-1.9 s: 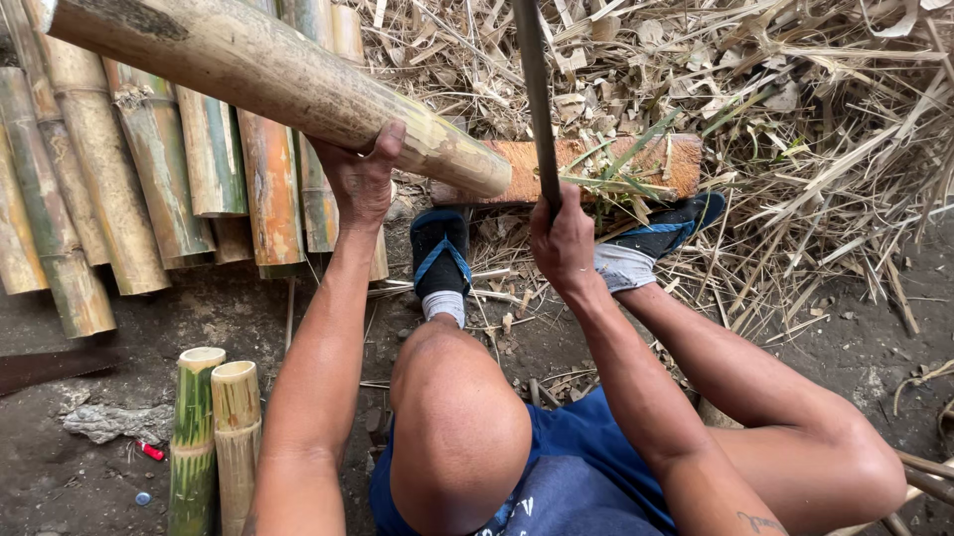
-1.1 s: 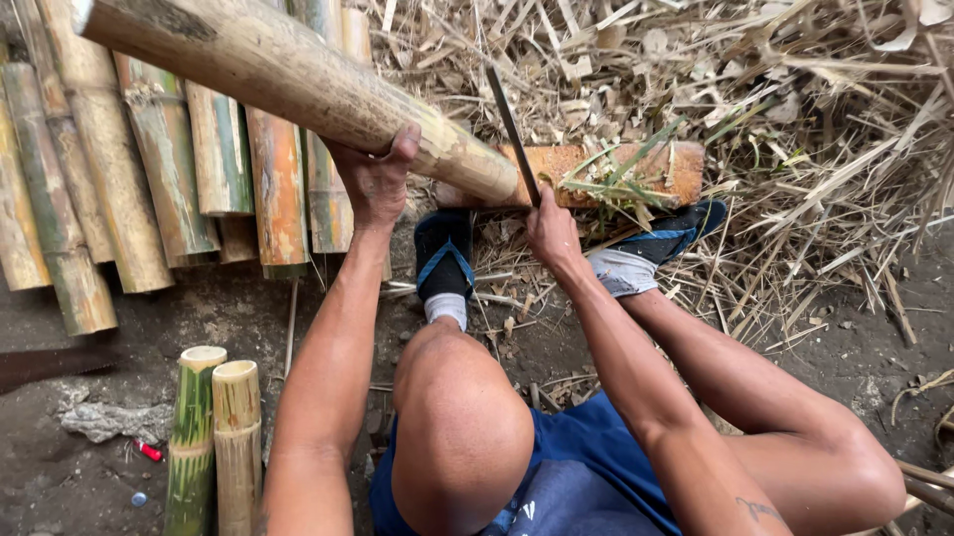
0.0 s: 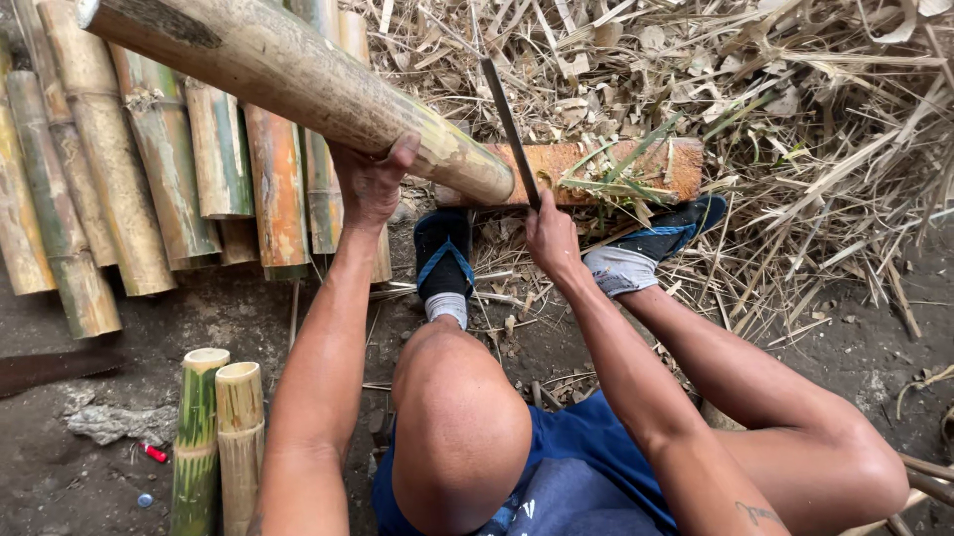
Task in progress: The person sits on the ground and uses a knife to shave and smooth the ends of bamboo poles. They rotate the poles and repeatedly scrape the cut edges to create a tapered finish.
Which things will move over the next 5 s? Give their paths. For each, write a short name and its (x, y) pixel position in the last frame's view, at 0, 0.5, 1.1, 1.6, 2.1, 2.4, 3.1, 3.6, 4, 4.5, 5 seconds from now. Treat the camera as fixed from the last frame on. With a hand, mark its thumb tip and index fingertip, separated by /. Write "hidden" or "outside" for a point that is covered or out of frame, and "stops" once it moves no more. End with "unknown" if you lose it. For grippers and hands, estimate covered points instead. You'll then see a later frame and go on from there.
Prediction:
long dark machete knife: (513, 137) (515, 142) (518, 155) (532, 115) (529, 115) (517, 129) (525, 114) (519, 167) (531, 117) (504, 129) (511, 116)
green bamboo tube with a weathered tan side: (313, 85) (311, 84) (303, 84) (298, 84) (298, 90) (298, 89) (295, 88) (288, 85) (304, 83) (303, 83) (294, 90)
left hand: (413, 142)/(346, 92) (411, 145)/(353, 93) (408, 154)/(323, 104) (397, 131)/(317, 93) (400, 136)/(318, 101) (401, 141)/(318, 101) (399, 141)/(335, 99) (392, 132)/(298, 93) (399, 131)/(316, 93) (397, 133)/(310, 98) (392, 141)/(319, 105)
right hand: (533, 206)/(539, 190) (534, 206)/(538, 193) (534, 219)/(538, 206) (536, 208)/(545, 203) (530, 199)/(535, 197) (533, 201)/(537, 200) (534, 193)/(538, 193) (528, 230)/(535, 228) (534, 198)/(537, 199) (521, 209)/(524, 208) (528, 193)/(531, 198)

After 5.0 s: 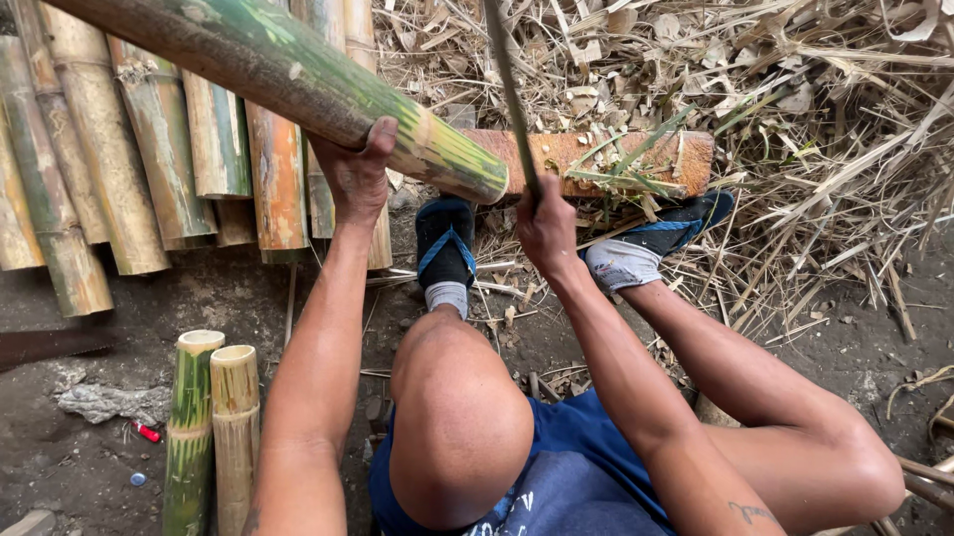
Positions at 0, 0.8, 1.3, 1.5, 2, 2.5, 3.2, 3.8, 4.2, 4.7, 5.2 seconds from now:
long dark machete knife: (514, 104) (519, 150) (517, 116) (512, 104) (538, 101) (535, 112) (534, 121) (532, 100) (529, 109) (526, 124) (528, 143)
green bamboo tube with a weathered tan side: (289, 73) (311, 99) (316, 82) (324, 84) (317, 80) (323, 79) (314, 80) (308, 79) (307, 86) (315, 87) (306, 87)
left hand: (391, 129)/(315, 90) (391, 139)/(309, 100) (410, 139)/(336, 92) (422, 144)/(349, 94) (418, 141)/(357, 93) (422, 144)/(369, 95) (419, 137)/(334, 91) (420, 135)/(327, 97) (416, 142)/(348, 100) (425, 147)/(363, 98) (419, 151)/(332, 99)
right hand: (530, 185)/(533, 189) (533, 221)/(539, 218) (540, 194)/(543, 198) (539, 192)/(542, 191) (553, 196)/(559, 196) (552, 203)/(554, 203) (547, 205)/(549, 205) (542, 198)/(547, 186) (544, 191)/(545, 188) (546, 201)/(551, 188) (539, 211)/(545, 204)

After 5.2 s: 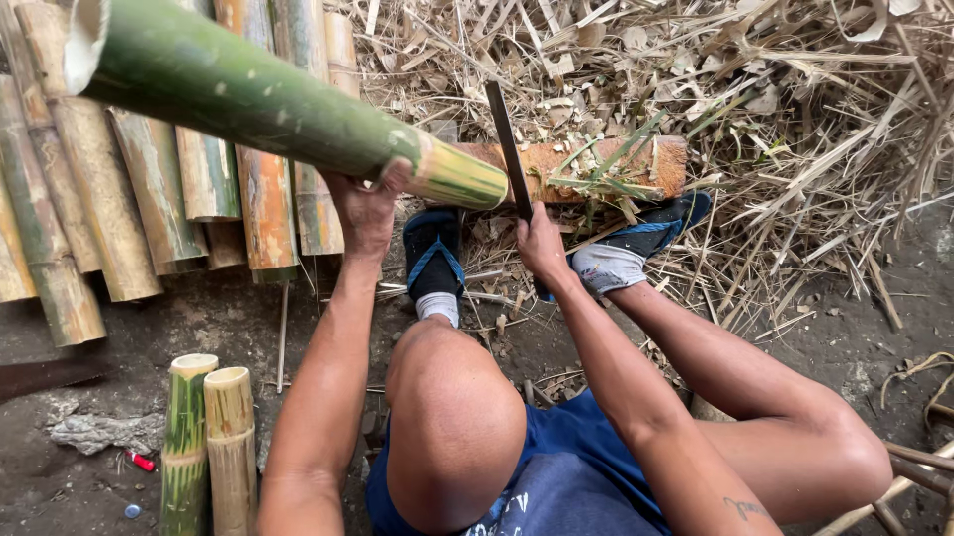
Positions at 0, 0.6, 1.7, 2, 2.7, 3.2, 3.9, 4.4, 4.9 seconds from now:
long dark machete knife: (511, 156) (493, 132) (511, 143) (506, 146) (504, 116) (494, 122) (493, 129) (513, 155) (500, 125)
green bamboo tube with a weathered tan side: (291, 113) (292, 114) (310, 119) (301, 123) (289, 118) (283, 112) (301, 108) (288, 123) (292, 130)
left hand: (403, 170)/(317, 123) (405, 160)/(328, 124) (415, 170)/(355, 125) (410, 174)/(358, 125) (398, 157)/(317, 126) (394, 152)/(304, 123) (412, 158)/(336, 114) (390, 162)/(308, 125) (407, 168)/(366, 142)
right hand: (525, 222)/(530, 215) (525, 208)/(524, 202) (533, 211)/(536, 206) (532, 220)/(533, 218) (522, 195)/(526, 195) (524, 207)/(521, 209) (522, 203)/(522, 204) (526, 220)/(533, 215) (523, 203)/(525, 209)

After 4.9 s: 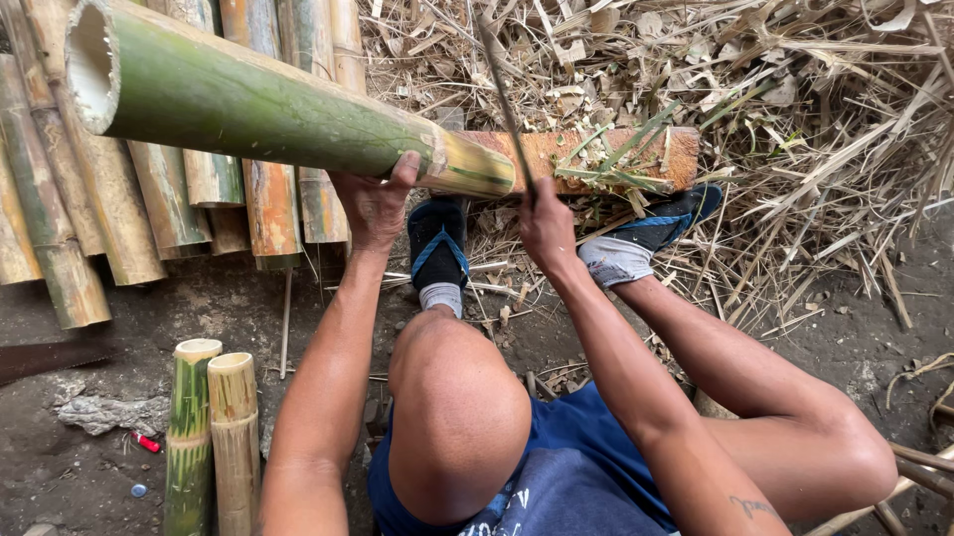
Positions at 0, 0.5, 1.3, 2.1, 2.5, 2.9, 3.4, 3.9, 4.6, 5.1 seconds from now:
long dark machete knife: (508, 116) (502, 133) (483, 149) (527, 196) (526, 137) (512, 138) (510, 122) (518, 119) (516, 145) (521, 169)
green bamboo tube with a weathered tan side: (298, 121) (292, 126) (355, 208) hidden hidden hidden hidden hidden hidden hidden
yellow-tan bamboo tube with green streaks: hidden hidden hidden (386, 68) (339, 79) (340, 75) (327, 78) (323, 76) (312, 79) (341, 58)
left hand: (414, 160)/(373, 134) (403, 171)/(377, 146) (423, 231)/(395, 189) (440, 104)/(348, 31) (413, 114)/(316, 74) (398, 106)/(298, 73) (392, 114)/(289, 79) (397, 117)/(303, 76) (398, 122)/(290, 84) (437, 119)/(337, 79)
right hand: (531, 197)/(533, 203) (534, 209)/(537, 203) (514, 225)/(519, 216) (534, 251)/(543, 245) (542, 222)/(548, 216) (536, 214)/(538, 210) (535, 206)/(542, 204) (538, 200)/(538, 204) (536, 217)/(538, 210) (532, 235)/(541, 226)

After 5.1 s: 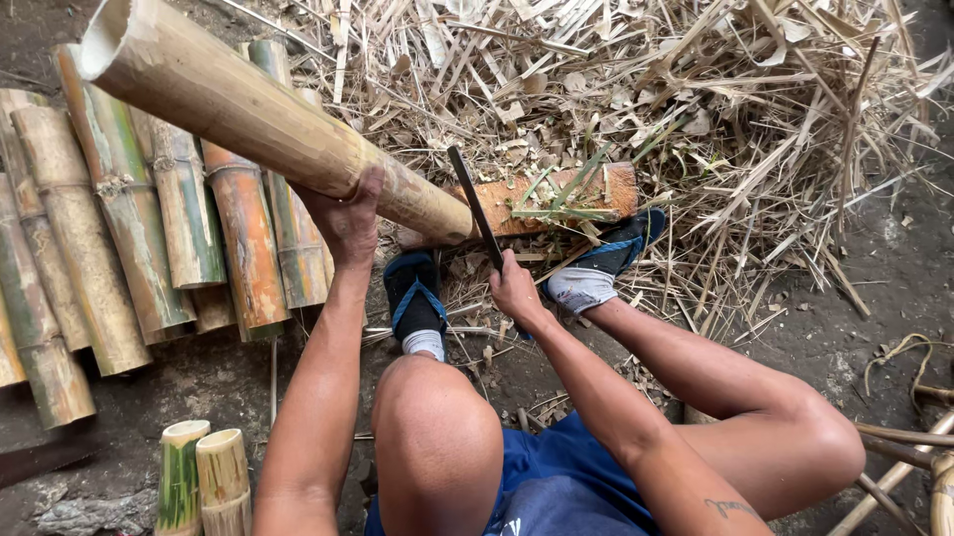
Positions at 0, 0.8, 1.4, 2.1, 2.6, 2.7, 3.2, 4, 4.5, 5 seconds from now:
long dark machete knife: (477, 213) (492, 140) (451, 172) (450, 176) (468, 182) (463, 167) (440, 166) (462, 157) (464, 176) (465, 168)
yellow-tan bamboo tube with green streaks: (291, 137) (276, 140) (265, 145) (287, 141) (272, 148) (270, 148) (273, 147) (253, 162) (261, 160) (263, 159)
left hand: (382, 178)/(291, 155) (383, 182)/(293, 157) (375, 180)/(290, 165) (388, 194)/(309, 163) (378, 197)/(315, 167) (374, 197)/(315, 168) (383, 200)/(328, 169) (359, 190)/(259, 183) (366, 190)/(275, 175) (367, 194)/(287, 172)
right hand: (495, 272)/(503, 262) (497, 235)/(504, 229) (483, 243)/(485, 241) (485, 239)/(486, 238) (490, 240)/(494, 235) (494, 238)/(495, 240) (485, 238)/(487, 237) (491, 238)/(496, 233) stops

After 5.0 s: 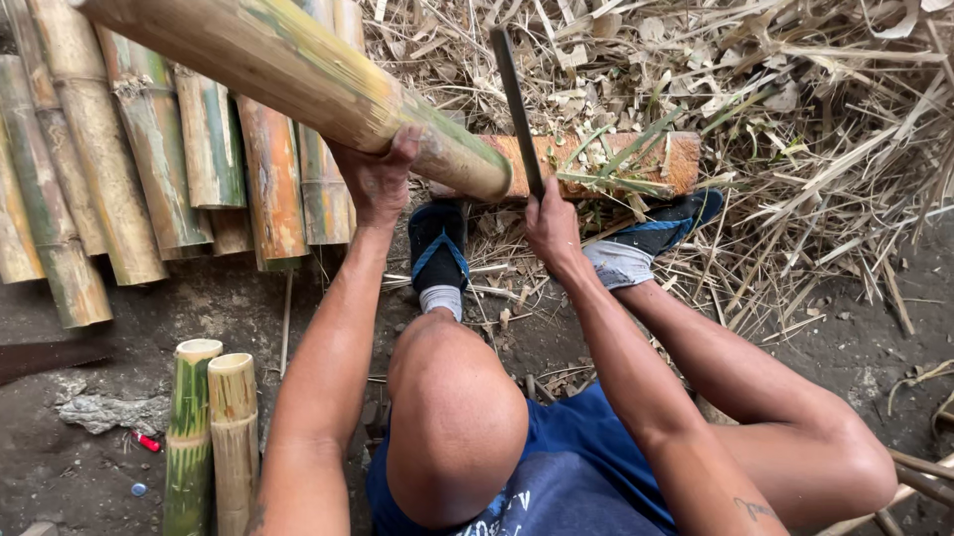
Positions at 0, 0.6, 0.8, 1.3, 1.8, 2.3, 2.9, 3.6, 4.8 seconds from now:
long dark machete knife: (519, 116) (518, 103) (506, 128) (527, 106) (510, 97) (526, 97) (537, 100) (556, 104) (522, 142)
yellow-tan bamboo tube with green streaks: (306, 77) (317, 69) (313, 67) (302, 75) (320, 70) (324, 71) (316, 73) (317, 89) (334, 75)
left hand: (415, 133)/(329, 96) (418, 131)/(339, 89) (416, 131)/(345, 88) (402, 126)/(306, 87) (415, 127)/(313, 87) (413, 132)/(336, 80) (407, 134)/(332, 85) (414, 147)/(317, 109) (437, 143)/(336, 90)
right hand: (536, 197)/(540, 196) (537, 194)/(540, 196) (534, 208)/(535, 203) (540, 199)/(546, 197) (533, 180)/(534, 184) (543, 193)/(549, 189) (541, 190)/(545, 190) (552, 199)/(562, 195) (535, 215)/(550, 198)

